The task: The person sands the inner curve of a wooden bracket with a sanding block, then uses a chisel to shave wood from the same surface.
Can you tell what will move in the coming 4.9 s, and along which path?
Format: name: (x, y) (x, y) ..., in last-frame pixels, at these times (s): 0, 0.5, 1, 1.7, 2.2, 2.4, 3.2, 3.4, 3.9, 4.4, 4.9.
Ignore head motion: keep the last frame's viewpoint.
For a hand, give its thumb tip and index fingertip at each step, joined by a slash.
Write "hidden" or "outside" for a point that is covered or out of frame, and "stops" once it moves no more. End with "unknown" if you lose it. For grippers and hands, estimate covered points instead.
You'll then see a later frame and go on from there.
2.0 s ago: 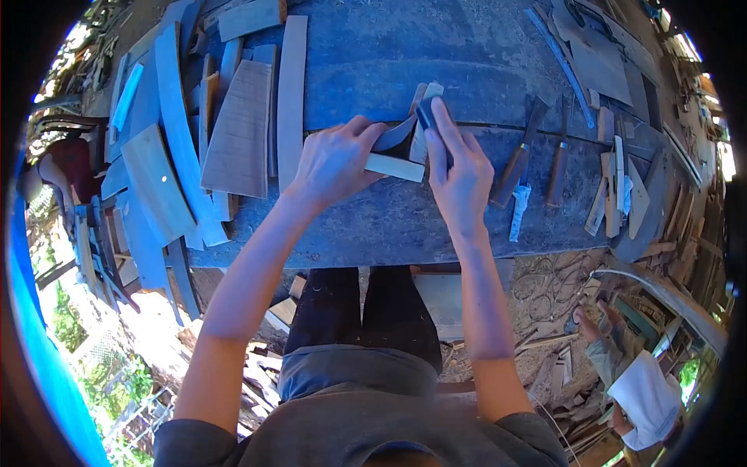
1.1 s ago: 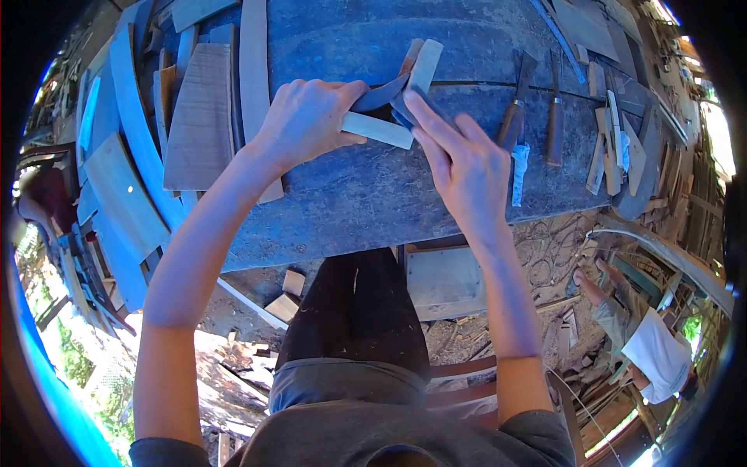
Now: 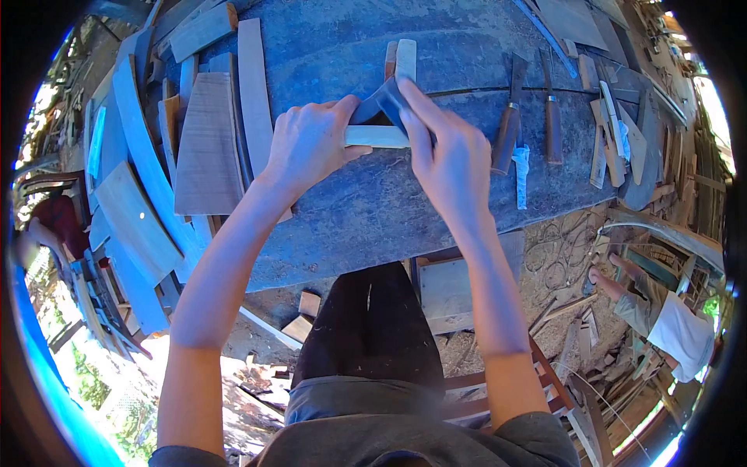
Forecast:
dark sanding block: (400, 105) (396, 95) (418, 127) (416, 120) (386, 93) (420, 114) (403, 69) (404, 109) (410, 113) (416, 57) (414, 48)
left hand: (362, 151)/(348, 113) (361, 152)/(349, 114) (364, 156)/(358, 118) (366, 157)/(358, 119) (364, 152)/(356, 118) (367, 151)/(361, 116) (373, 151)/(362, 112) (371, 150)/(358, 114) (374, 156)/(361, 118) (376, 156)/(359, 122) (379, 160)/(362, 121)
right hand: (409, 126)/(408, 89) (406, 107)/(404, 72) (422, 145)/(419, 107) (415, 137)/(411, 98) (398, 116)/(390, 76) (419, 134)/(417, 96) (406, 89)/(403, 58) (410, 119)/(410, 87) (418, 139)/(418, 103) (415, 75)/(419, 45) (420, 60)/(425, 33)

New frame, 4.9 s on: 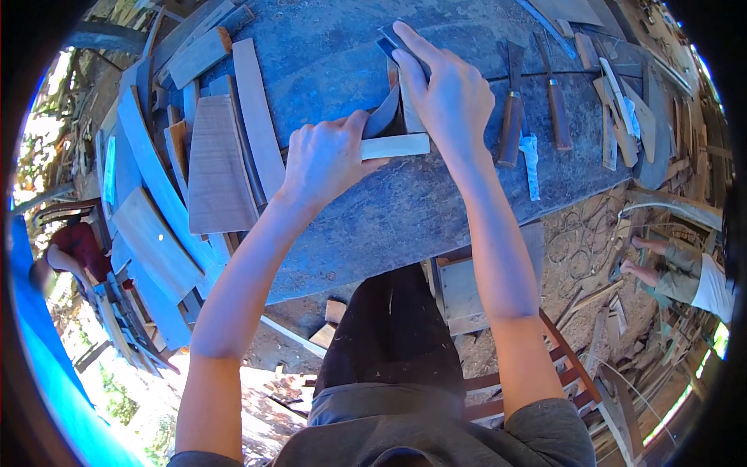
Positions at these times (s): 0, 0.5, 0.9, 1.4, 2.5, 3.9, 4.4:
L-shaped wooden bracket with curved brace: (389, 120) (387, 123) (388, 123) (387, 111) (381, 104) (366, 89) (387, 101)
dark sanding block: (399, 49) (407, 92) (407, 80) (462, 85) (455, 118) stops
left hand: (382, 164)/(360, 128) (383, 164)/(361, 127) (379, 161)/(357, 127) (389, 160)/(357, 126) (381, 164)/(352, 121) (365, 105)/(334, 110) (385, 115)/(303, 101)
right hand: (407, 61)/(407, 32) (409, 115)/(414, 81) (406, 101)/(410, 68) (458, 82)/(473, 59) (452, 119)/(463, 96) stops

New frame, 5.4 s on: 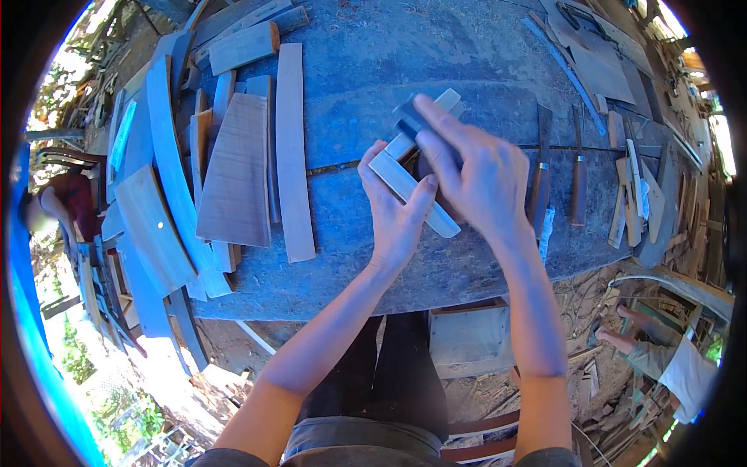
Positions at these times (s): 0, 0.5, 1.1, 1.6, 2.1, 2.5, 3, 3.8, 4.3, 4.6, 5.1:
L-shaped wooden bracket with curved brace: (420, 163) (421, 167) (423, 168) (371, 169) (375, 162) (377, 161) (380, 165) (385, 172) stops
dark sanding block: (420, 126) (407, 139) (530, 120) (465, 178) (392, 201) (393, 206) (403, 162) (408, 157) (414, 149) (417, 148) (406, 186)
left hand: (431, 177)/(388, 146) (429, 178)/(388, 148) (413, 182)/(394, 130) (346, 150)/(366, 110) (318, 109)/(345, 120) (314, 104)/(348, 115) (321, 104)/(354, 118) (328, 109)/(360, 121) (333, 108)/(360, 121) (330, 109)/(362, 120) (335, 108)/(366, 119)
right hand: (431, 138)/(429, 104) (434, 139)/(417, 108) (529, 121)/(531, 96) (459, 187)/(469, 149) (394, 215)/(393, 172) (399, 213)/(404, 172) (411, 175)/(411, 139) (405, 179)/(411, 139) (419, 164)/(432, 125) (415, 157)/(431, 115) (405, 212)/(420, 168)

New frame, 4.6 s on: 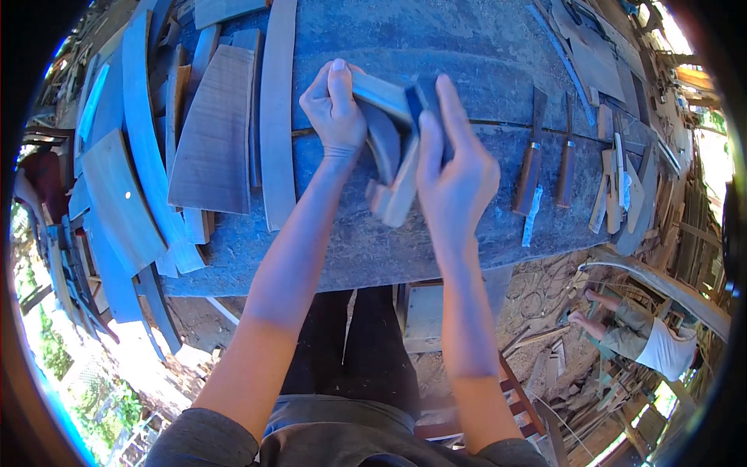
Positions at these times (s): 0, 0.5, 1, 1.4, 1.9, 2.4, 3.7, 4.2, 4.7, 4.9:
L-shaped wooden bracket with curved brace: (391, 134) (391, 135) (402, 128) (392, 105) (407, 110) (407, 104) (407, 113) (412, 102) (409, 115) (410, 115)
dark sanding block: (427, 111) (415, 149) (457, 128) (446, 146) (438, 128) (427, 121) (432, 72) (436, 35) (460, 108) (457, 109)
left hand: (332, 62)/(363, 78) (338, 62)/(369, 77) (352, 49)/(375, 70) (422, 19)/(418, 41) (385, 161)/(371, 89) (390, 148)/(377, 99) (396, 155)/(383, 102) (397, 154)/(385, 103) (401, 156)/(389, 100) (402, 154)/(390, 97)
right hand: (424, 120)/(447, 79) (410, 177)/(432, 132) (468, 125)/(450, 107) (454, 147)/(433, 129) (437, 142)/(448, 100) (433, 129)/(441, 89) (437, 80)/(451, 44) (444, 39)/(453, 13) (457, 110)/(474, 88) (456, 112)/(471, 90)

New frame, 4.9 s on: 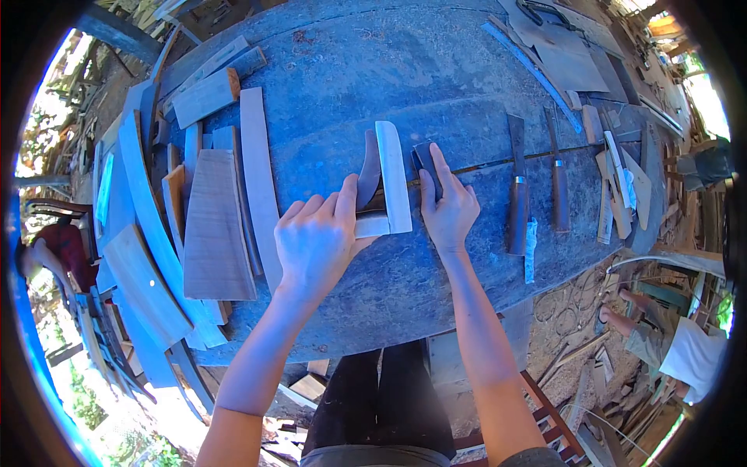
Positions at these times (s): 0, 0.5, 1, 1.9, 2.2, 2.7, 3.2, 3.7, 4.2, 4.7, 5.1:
L-shaped wooden bracket with curved brace: (373, 194) (364, 239) (377, 192) (361, 177) (356, 184) (354, 188) (366, 196) (370, 202) (371, 203) (378, 209) (382, 206)
dark sanding block: (426, 168) (427, 168) (428, 168) (430, 167) (392, 209) (365, 194) (386, 225) (398, 243) (387, 204) (398, 233) (452, 223)
left hand: (376, 231)/(349, 183) (344, 271)/(356, 240) (351, 233)/(359, 174) (355, 168)/(370, 125) (329, 146)/(332, 133) (335, 146)/(350, 142) (348, 154)/(364, 147) (356, 158)/(371, 154) (359, 160)/(373, 157) (362, 165)/(377, 163) (366, 162)/(378, 164)
right hand: (427, 171)/(436, 145) (425, 171)/(436, 145) (425, 171)/(435, 146) (429, 173)/(439, 146) (395, 225)/(391, 190) (383, 217)/(361, 180) (405, 250)/(380, 214) (416, 273)/(390, 235) (399, 225)/(381, 183) (407, 256)/(392, 218) (451, 222)/(460, 191)

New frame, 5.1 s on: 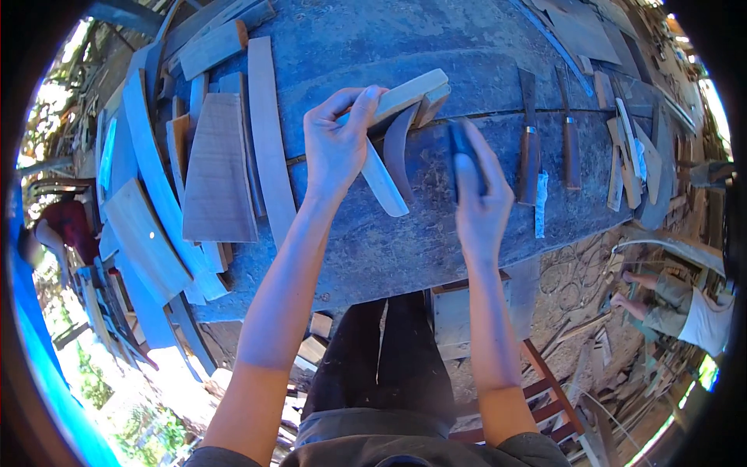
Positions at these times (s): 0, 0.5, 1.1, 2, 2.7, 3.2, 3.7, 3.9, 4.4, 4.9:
L-shaped wooden bracket with curved brace: (391, 134) (381, 150) (368, 143) (372, 145) (373, 146) (374, 147) (373, 151) (375, 153) (378, 153) (382, 152)
dark sanding block: (463, 154) (458, 186) (461, 182) (454, 184) stops
wide chisel with wooden handle: (530, 134) (530, 134) (530, 134) (496, 190) (436, 260) (420, 256) (407, 238) (407, 231) (411, 271) (413, 268)
left hand: (376, 89)/(388, 94) (382, 153)/(377, 109) (361, 130)/(362, 106) (359, 95)/(374, 89) (382, 98)/(392, 80) (384, 99)/(393, 86) (390, 103)/(400, 91) (394, 107)/(403, 97) (390, 104)/(397, 95) (405, 116)/(402, 93)
right hand: (463, 154)/(471, 123) (453, 193)/(462, 169) (455, 188)/(464, 164) (493, 216)/(512, 184) (441, 283)/(443, 229) (418, 285)/(431, 228) (408, 261)/(420, 205) (408, 257)/(421, 199) (427, 289)/(412, 240) (423, 292)/(416, 234)

